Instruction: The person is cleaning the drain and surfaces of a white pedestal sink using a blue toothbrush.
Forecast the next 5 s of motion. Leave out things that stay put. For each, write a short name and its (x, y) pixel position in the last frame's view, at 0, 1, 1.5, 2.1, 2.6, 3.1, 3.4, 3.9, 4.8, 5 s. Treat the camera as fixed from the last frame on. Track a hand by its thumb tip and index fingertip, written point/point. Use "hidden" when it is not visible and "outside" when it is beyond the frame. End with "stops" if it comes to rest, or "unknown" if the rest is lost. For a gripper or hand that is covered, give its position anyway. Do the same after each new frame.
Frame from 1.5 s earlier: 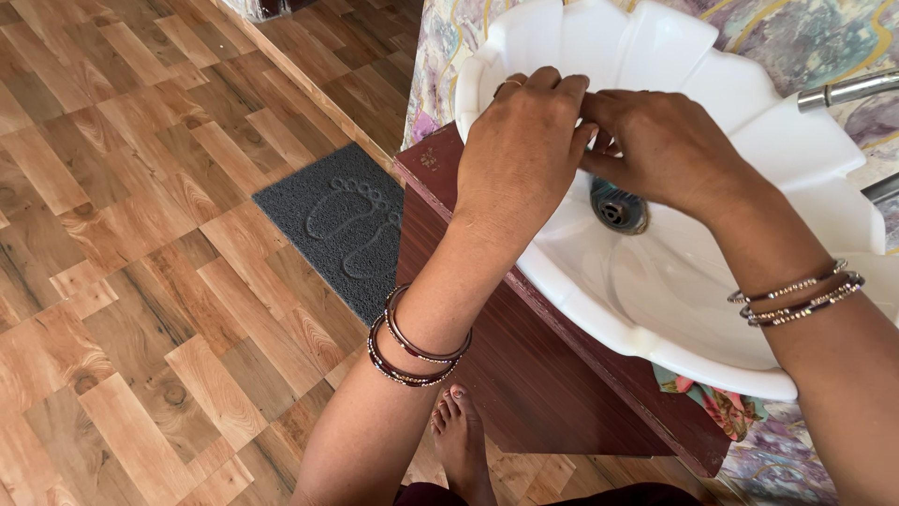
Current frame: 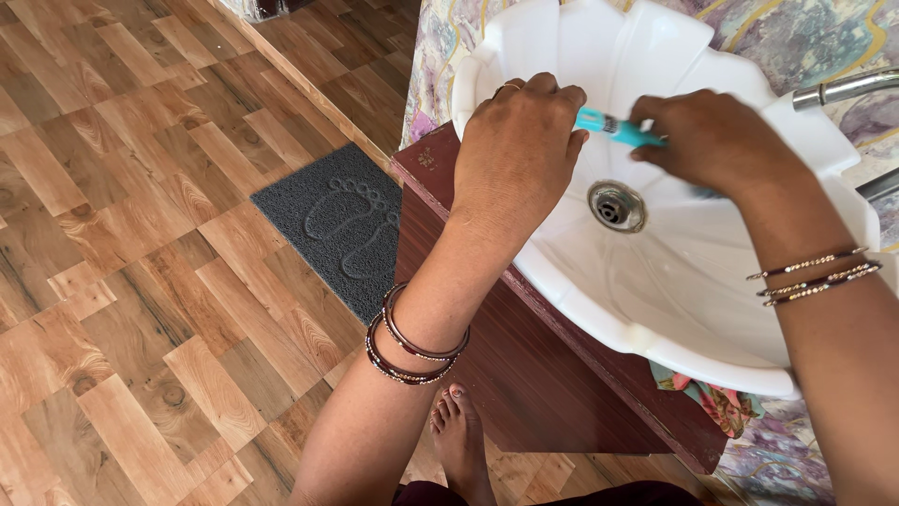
turquoise scrub brush: (652, 142) (659, 141) (664, 144) (676, 166) (643, 185) (615, 147) (613, 177) (610, 160) (607, 146) (609, 103)
left hand: (577, 135)/(563, 114) (575, 135)/(558, 116) (575, 134)/(562, 113) (578, 134)/(564, 113) (578, 163)/(578, 111) (581, 147)/(573, 124) (554, 179)/(553, 155) (557, 163)/(553, 140) (564, 155)/(568, 136) (570, 107)/(563, 90)
right hand: (632, 159)/(634, 134) (641, 157)/(643, 131) (647, 163)/(651, 133) (638, 171)/(649, 143) (587, 175)/(590, 145) (639, 121)/(633, 104) (654, 113)/(644, 105) (694, 101)/(681, 91) (594, 157)/(578, 108) (603, 151)/(590, 108)

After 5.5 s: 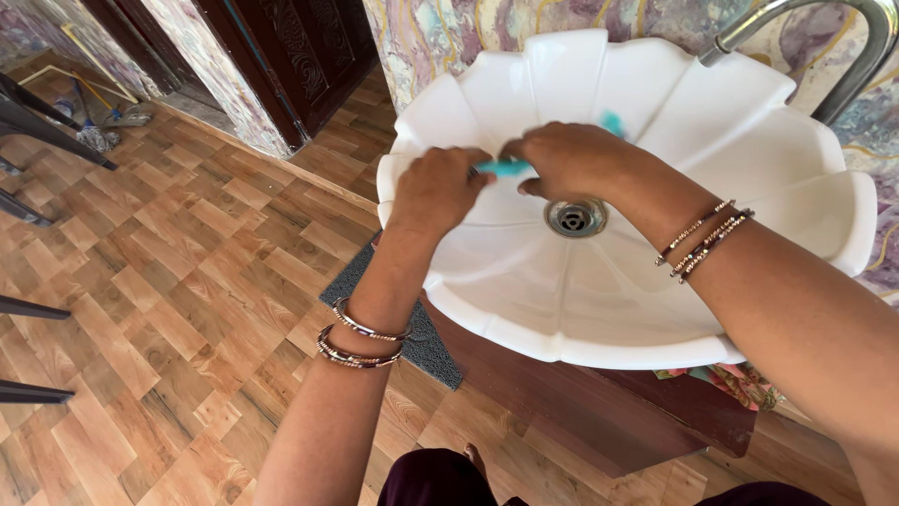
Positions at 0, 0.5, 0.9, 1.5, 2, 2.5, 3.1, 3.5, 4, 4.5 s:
turquoise scrub brush: (528, 164) (539, 173) (574, 202) (572, 183) (521, 201) (537, 213) (557, 245) (601, 145) (545, 126) (604, 123)
left hand: (493, 177)/(490, 162) (501, 193)/(499, 175) (510, 224)/(512, 211) (503, 176)/(498, 162) (478, 131)/(476, 130) (485, 134)/(475, 158) (491, 135)/(482, 152) (490, 142)/(477, 166) (476, 119)/(481, 136) (485, 123)/(492, 144)
right hand: (526, 196)/(512, 166) (534, 199)/(516, 172) (542, 218)/(532, 201) (530, 201)/(521, 179) (483, 209)/(480, 186) (497, 216)/(500, 195) (495, 235)/(488, 213) (559, 166)/(544, 171) (543, 148)/(526, 132) (594, 158)/(605, 149)

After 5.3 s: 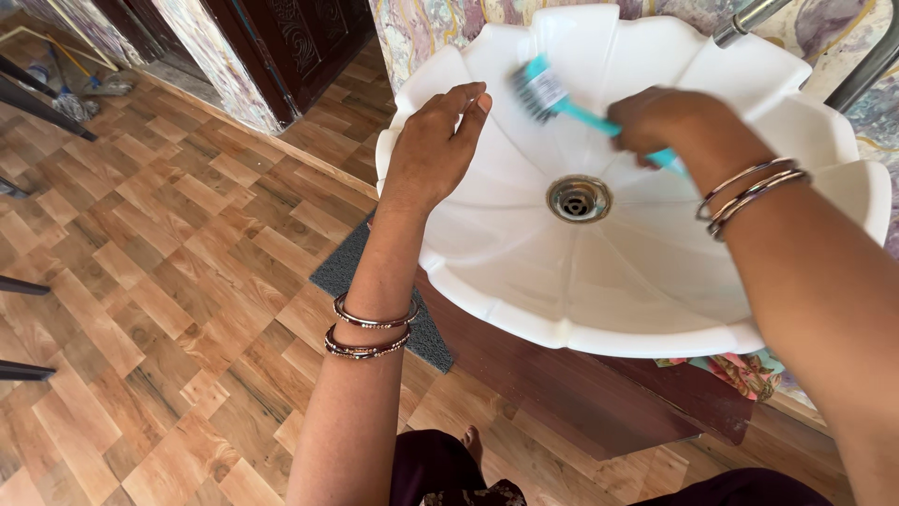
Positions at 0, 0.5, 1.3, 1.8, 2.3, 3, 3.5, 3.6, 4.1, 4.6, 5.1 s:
turquoise scrub brush: (598, 124) (584, 138) (549, 179) (540, 187) (530, 199) (580, 157) (574, 168) (574, 165) (589, 164) (584, 159) (590, 164)
left hand: (484, 100)/(479, 90) (474, 93)/(467, 83) (461, 90)/(456, 85) (460, 95)/(459, 89) (467, 96)/(463, 84) (468, 104)/(464, 84) (468, 104)/(466, 86) (467, 105)/(464, 86) (472, 105)/(470, 92) (474, 106)/(473, 98) (464, 106)/(464, 97)
right hand: (613, 146)/(616, 145) (611, 157)/(600, 142) (558, 199)/(545, 185) (538, 199)/(546, 199) (527, 208)/(533, 205) (594, 176)/(588, 161) (600, 180)/(580, 163) (607, 179)/(594, 167) (626, 160)/(598, 155) (600, 151)/(590, 158) (596, 149)/(596, 154)

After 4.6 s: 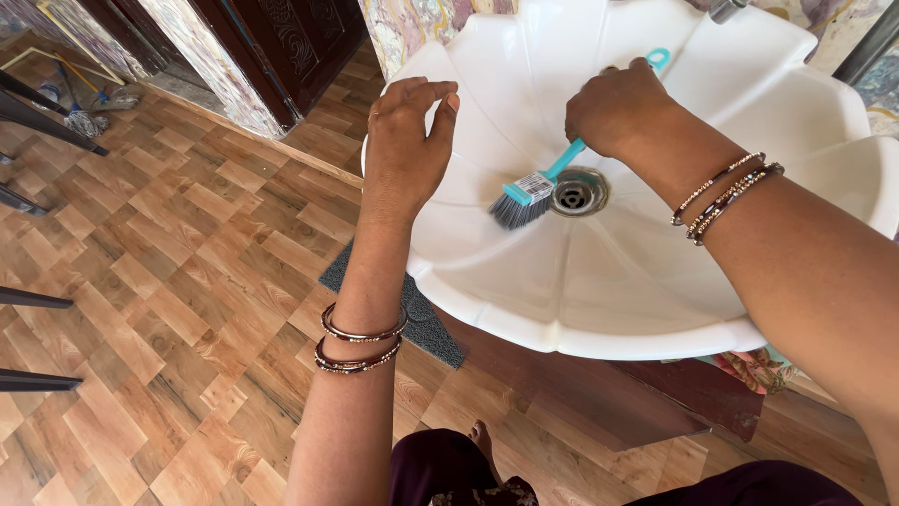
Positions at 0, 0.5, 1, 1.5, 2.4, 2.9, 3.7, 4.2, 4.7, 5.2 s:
turquoise scrub brush: (576, 146) (582, 151) (597, 163) (611, 125) (563, 143) (525, 131) (582, 172) (589, 185) (593, 196) (576, 189)
left hand: (453, 101)/(453, 92) (443, 101)/(443, 91) (455, 96)/(453, 92) (472, 91)/(469, 90) (539, 158)/(532, 149) (516, 177)/(504, 167) (518, 182)/(528, 161) (493, 192)/(504, 179) (510, 209)/(527, 189) (510, 215)/(523, 190)
right hand: (591, 137)/(582, 144) (586, 135)/(588, 140) (596, 161)/(602, 158) (630, 142)/(610, 118) (549, 148)/(545, 115) (534, 132)/(526, 128) (530, 114)/(522, 93) (534, 93)/(522, 72) (550, 100)/(536, 89) (550, 113)/(537, 96)

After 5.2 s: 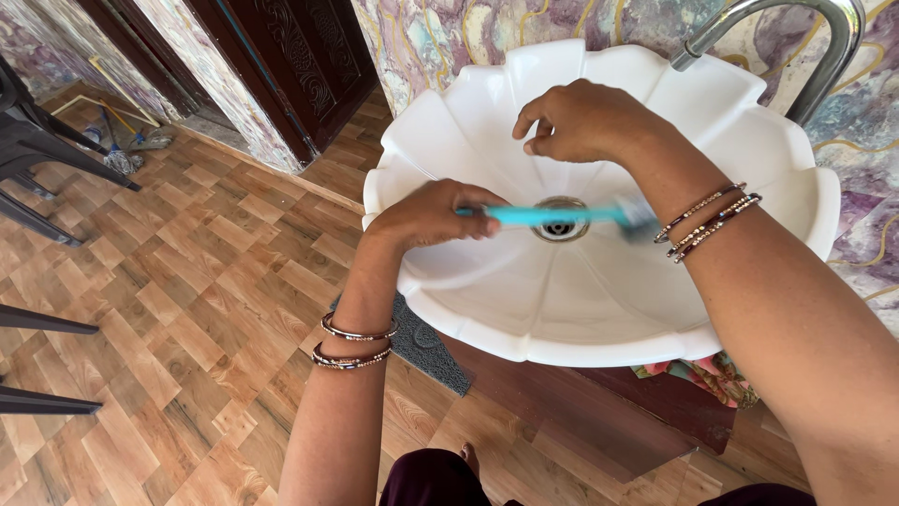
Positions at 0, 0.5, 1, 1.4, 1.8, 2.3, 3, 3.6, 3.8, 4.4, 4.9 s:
turquoise scrub brush: (556, 215) (530, 184) (534, 166) (513, 149) (507, 182) (509, 188) (537, 183) (541, 195) (557, 186) (558, 173) (571, 194)
left hand: (498, 237)/(511, 216) (485, 215)/(489, 189) (486, 194)/(478, 183) (482, 176)/(467, 166) (479, 165)/(467, 163) (469, 155)/(466, 173) (485, 155)/(483, 170) (486, 151)/(482, 163) (487, 151)/(482, 162) (486, 151)/(479, 159) (477, 150)/(472, 165)
right hand: (532, 149)/(522, 135) (504, 218)/(488, 186) (515, 200)/(506, 177) (495, 183)/(482, 169) (499, 202)/(488, 175) (500, 198)/(488, 177) (507, 196)/(504, 171) (513, 203)/(513, 177) (529, 198)/(532, 172) (545, 186)/(550, 168) (535, 199)/(534, 170)

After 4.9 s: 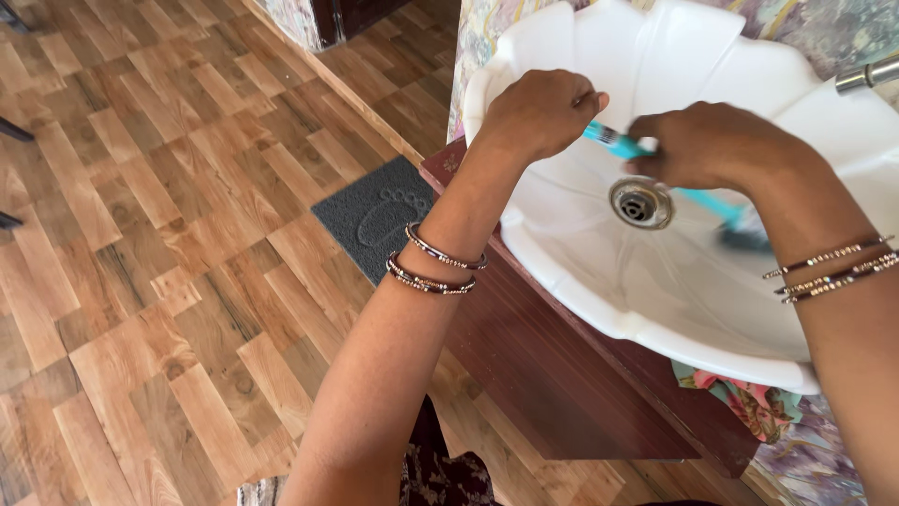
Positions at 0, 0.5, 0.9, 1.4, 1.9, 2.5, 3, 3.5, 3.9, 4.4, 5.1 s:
turquoise scrub brush: (674, 180) (695, 157) (684, 128) (576, 157) (598, 147) (622, 136) (621, 158) (611, 188) (665, 156) (660, 165) (647, 171)
left hand: (603, 96)/(582, 112) (603, 103)/(589, 109) (571, 113)/(559, 119) (606, 115)/(594, 118) (597, 117)/(584, 126) (623, 109)/(607, 126) (619, 110)/(608, 118) (604, 114)/(592, 120) (609, 112)/(589, 120) (618, 112)/(598, 118) (625, 107)/(607, 112)
right hand: (635, 173)/(639, 142) (641, 171)/(636, 140) (640, 151)/(626, 130) (540, 179)/(529, 158) (501, 181)/(490, 159) (573, 183)/(565, 160) (595, 187)/(594, 166) (578, 190)/(571, 155) (626, 177)/(629, 149) (614, 189)/(612, 165) (624, 191)/(623, 171)

